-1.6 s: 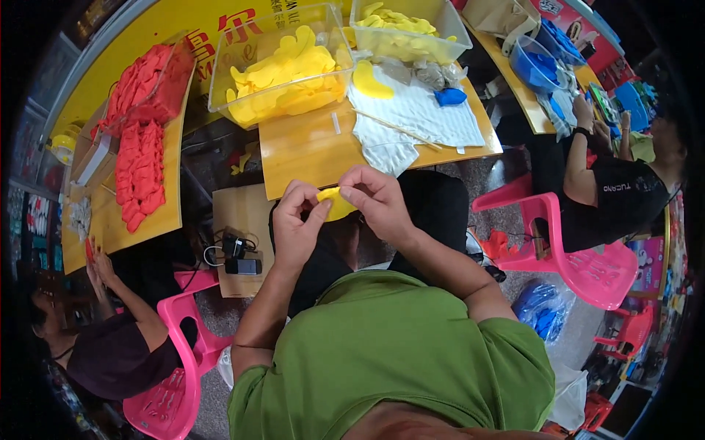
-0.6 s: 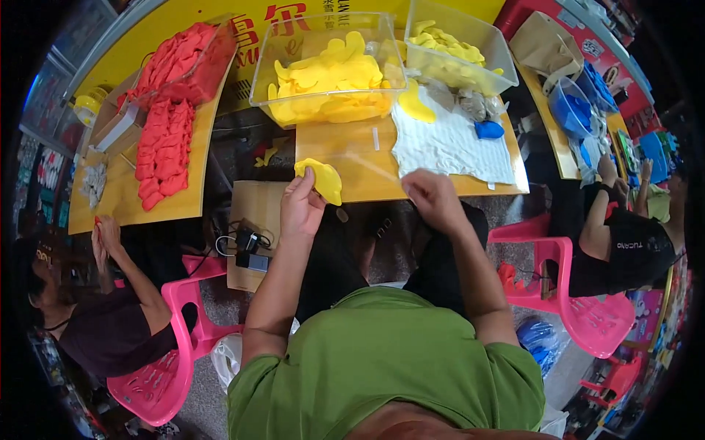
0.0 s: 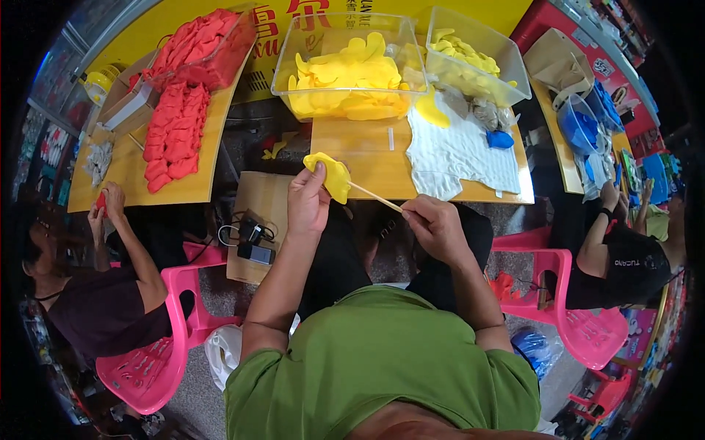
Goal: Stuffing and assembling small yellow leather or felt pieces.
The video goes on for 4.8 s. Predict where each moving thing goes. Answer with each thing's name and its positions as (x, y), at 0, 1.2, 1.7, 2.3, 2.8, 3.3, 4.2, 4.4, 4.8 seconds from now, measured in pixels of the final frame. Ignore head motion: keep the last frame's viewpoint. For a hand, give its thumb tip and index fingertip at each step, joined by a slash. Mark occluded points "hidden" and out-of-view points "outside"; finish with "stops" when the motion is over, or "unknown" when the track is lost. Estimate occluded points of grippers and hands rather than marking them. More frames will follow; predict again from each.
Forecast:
yellow banana-shaped fabric shell: (333, 176) (353, 210) (345, 215) (340, 222) (343, 218) (347, 219) (350, 222) (350, 221) (352, 228)
thin wooden stick: (380, 198) (381, 213) (368, 231) (363, 234) (363, 236) (365, 241) (368, 245) (366, 245) hidden
left hand: (319, 164)/(332, 160) (352, 197)/(357, 203) (338, 191)/(349, 194) (334, 197)/(350, 192) (328, 204)/(345, 201) (329, 206)/(349, 205) (334, 204)/(344, 200) (334, 204)/(343, 200) (359, 212)/(356, 211)
right hand: (407, 215)/(407, 212) (397, 219)/(399, 215) (378, 234)/(375, 238) (375, 238)/(373, 240) (371, 241)/(370, 243) (373, 243)/(369, 251) (375, 245)/(371, 254) (377, 243)/(372, 255) (371, 243)/(369, 250)

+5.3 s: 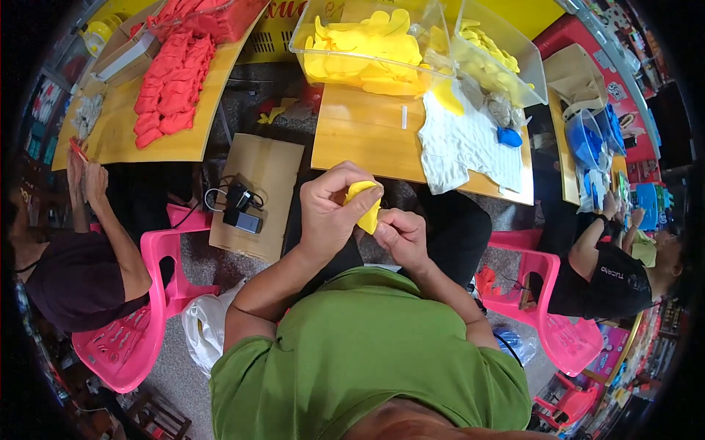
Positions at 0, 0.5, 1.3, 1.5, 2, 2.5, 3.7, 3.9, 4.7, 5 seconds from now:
yellow banana-shaped fabric shell: (367, 206) (366, 183) (370, 199) (369, 203) (362, 200) (360, 200) (341, 165) (353, 155) (381, 115) (381, 115)
thin wooden stick: hidden hidden (394, 211) (390, 214) (382, 220) (378, 223) (380, 198) (433, 154) (435, 138) (435, 138)
left hand: (377, 190)/(374, 189) (397, 236)/(406, 228) (368, 180)/(364, 180) (368, 185)/(364, 186) (341, 178)/(349, 181) (335, 178)/(344, 179) (329, 139)/(334, 137) (340, 129)/(345, 130) (369, 128)/(353, 103) (372, 127)/(354, 105)
right hand: (378, 225)/(377, 232) (397, 207)/(399, 209) (393, 214)/(394, 219) (386, 221)/(382, 227) (385, 223)/(379, 230) (379, 226)/(372, 236) (400, 210)/(400, 220) (438, 172)/(438, 176) (469, 103)/(475, 102) (471, 102)/(475, 103)

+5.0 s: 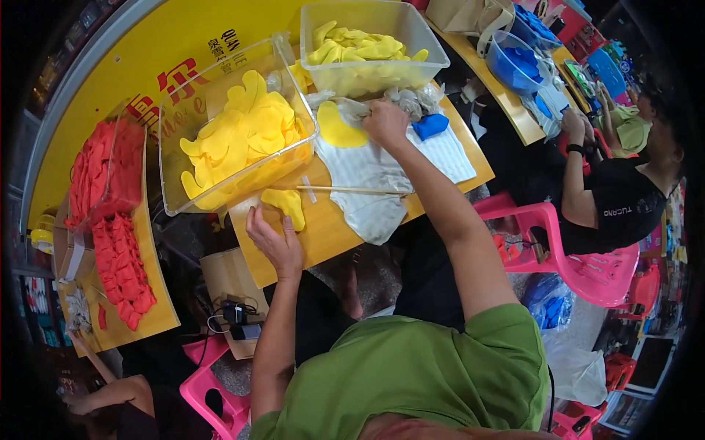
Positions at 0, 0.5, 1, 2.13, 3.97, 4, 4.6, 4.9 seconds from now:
small clear bag of grey stuffing: (357, 111) (375, 183) (344, 254) (334, 269) (332, 270) (330, 272) (328, 284) (331, 290)
left hand: (287, 216)/(259, 206) (285, 216)/(267, 206) (355, 259)/(351, 226) (336, 260)/(337, 238) (339, 274)/(337, 260) (342, 277)/(342, 262) (335, 278)/(331, 252) (338, 282)/(334, 262)
right hand: (373, 114)/(378, 111) (381, 159)/(373, 148) (371, 234)/(364, 223) (347, 252)/(345, 231) (359, 269)/(344, 242) (359, 271)/(343, 243) (359, 281)/(348, 255) (360, 285)/(358, 276)

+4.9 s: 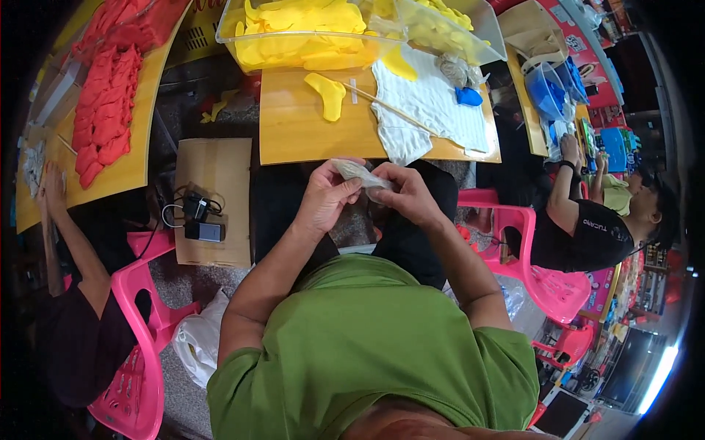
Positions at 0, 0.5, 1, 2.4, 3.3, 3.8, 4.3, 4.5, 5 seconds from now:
yellow banana-shaped fabric shell: (328, 93) (328, 93) (311, 80) (355, 125) (358, 129) (358, 132) (356, 132) (356, 134) (361, 140)
small clear bag of grey stuffing: (362, 177) (375, 168) (381, 142) (370, 165) (360, 154) (363, 149) (366, 159) (364, 162) (367, 169)
left hand: (359, 180)/(359, 161) (349, 145)/(339, 143) (340, 93)/(319, 93) (348, 139)/(346, 136) (351, 148)/(350, 143) (353, 147)/(350, 148) (356, 148)/(347, 145) (356, 151)/(349, 150) (346, 145)/(341, 147)
right hand: (373, 195)/(373, 186) (374, 166)/(364, 167) (381, 143)/(375, 141) (370, 161)/(361, 162) (362, 162)/(359, 144) (365, 162)/(365, 141) (370, 148)/(372, 142) (369, 147)/(372, 143) (361, 163)/(367, 155)

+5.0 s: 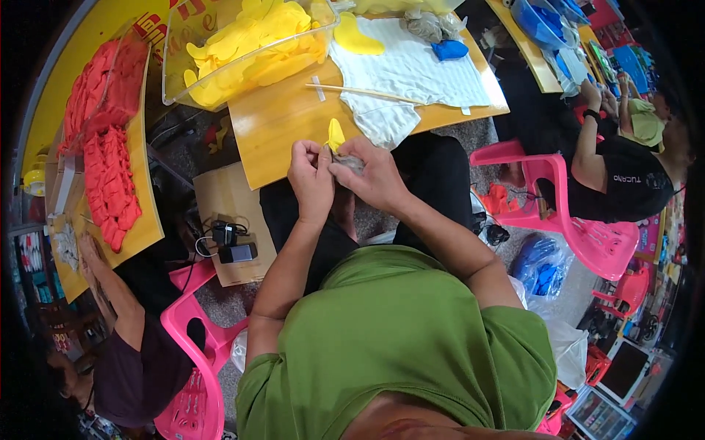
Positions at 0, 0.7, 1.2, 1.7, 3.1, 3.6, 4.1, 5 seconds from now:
yellow banana-shaped fabric shell: (334, 140) (325, 146) (330, 156) (329, 148) (337, 169) (341, 178) (332, 181) (334, 181)
small clear bag of grey stuffing: (349, 166) (352, 162) (356, 162) (355, 159) (360, 164) (362, 178) (356, 182) (355, 173)
left hand: (324, 147)/(320, 151) (332, 156)/(328, 154) (341, 160)/(337, 158) (324, 148)/(323, 141) (357, 191)/(351, 172) (336, 169)/(335, 160) (324, 167)/(326, 167) (346, 175)/(330, 154)
right hand: (340, 163)/(346, 151) (344, 168)/(346, 155) (346, 163)/(346, 162) (345, 152)/(341, 145) (344, 168)/(346, 149) (347, 167)/(343, 161) (341, 175)/(339, 165) (340, 178)/(345, 175)

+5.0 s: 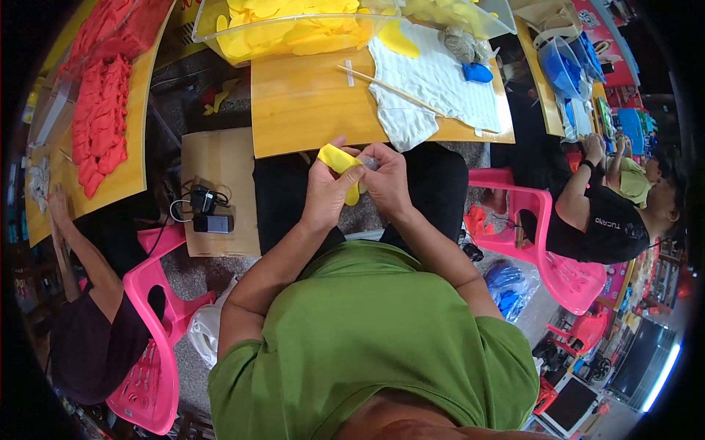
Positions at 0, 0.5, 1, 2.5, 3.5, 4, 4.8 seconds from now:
yellow banana-shaped fabric shell: (344, 168) (351, 166) (357, 159) (340, 170) (342, 155) (337, 145) (347, 144)
small clear bag of grey stuffing: (367, 165) (373, 168) (378, 160) (357, 163) (357, 162) (348, 171) (350, 175)
left hand: (360, 165)/(345, 140) (344, 154)/(348, 142) (369, 178)/(348, 174) (334, 158)/(333, 168) (348, 168)/(345, 172) (334, 155)/(334, 146) (346, 165)/(341, 147)
right hand: (351, 166)/(357, 165) (355, 164)/(352, 157) (363, 167)/(366, 161) (353, 169)/(354, 151) (359, 165)/(358, 148) (349, 179)/(347, 148) (362, 159)/(363, 154)

